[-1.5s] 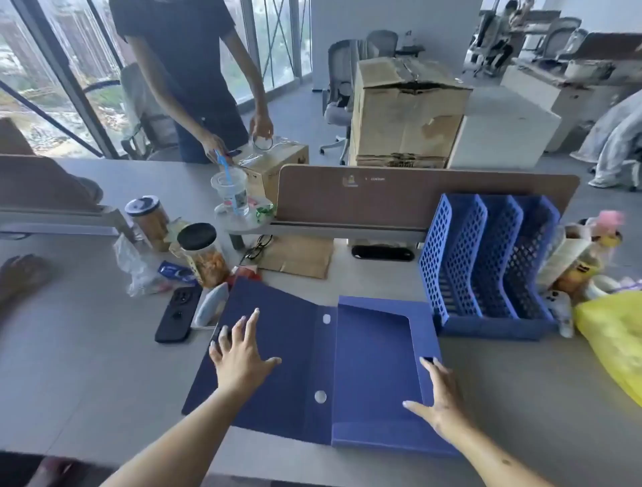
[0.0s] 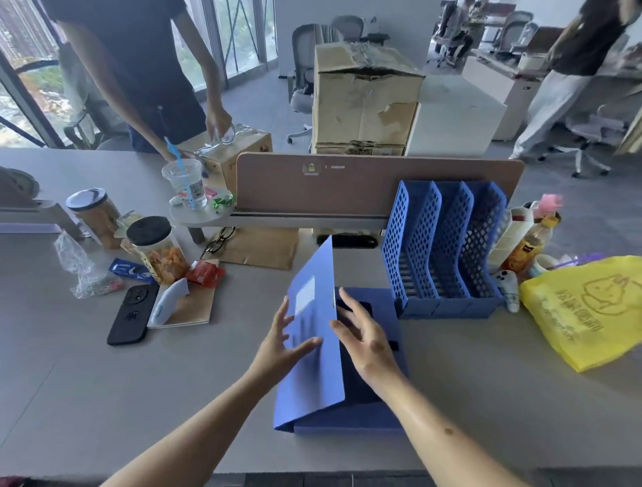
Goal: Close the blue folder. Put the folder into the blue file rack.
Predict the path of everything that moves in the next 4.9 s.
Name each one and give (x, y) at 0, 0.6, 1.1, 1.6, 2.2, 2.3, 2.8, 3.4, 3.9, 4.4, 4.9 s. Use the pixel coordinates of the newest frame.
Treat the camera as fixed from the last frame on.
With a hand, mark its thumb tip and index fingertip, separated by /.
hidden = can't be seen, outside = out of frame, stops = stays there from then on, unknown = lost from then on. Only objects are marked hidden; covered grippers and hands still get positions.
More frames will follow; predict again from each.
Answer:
blue box folder: (331, 351) (351, 349) (347, 357) (348, 358) (347, 359) (346, 359) (346, 307) (436, 269) (470, 237) (457, 205) (443, 208)
left hand: (322, 341)/(288, 298) (349, 354)/(300, 325) (344, 359)/(296, 324) (344, 360)/(296, 325) (344, 361)/(296, 322) (343, 360)/(298, 320) (338, 322)/(302, 276) (416, 285)/(383, 227) (494, 204)/(449, 176) (467, 195)/(442, 155) (443, 229)/(433, 175)
right hand: (330, 322)/(339, 290) (398, 355)/(395, 328) (392, 379)/(395, 352) (393, 373)/(395, 354) (392, 345)/(386, 354) (395, 346)/(397, 351) (393, 295)/(402, 285) (463, 281)/(503, 206) (477, 244)/(540, 188) (454, 222)/(518, 183) (430, 248)/(476, 229)

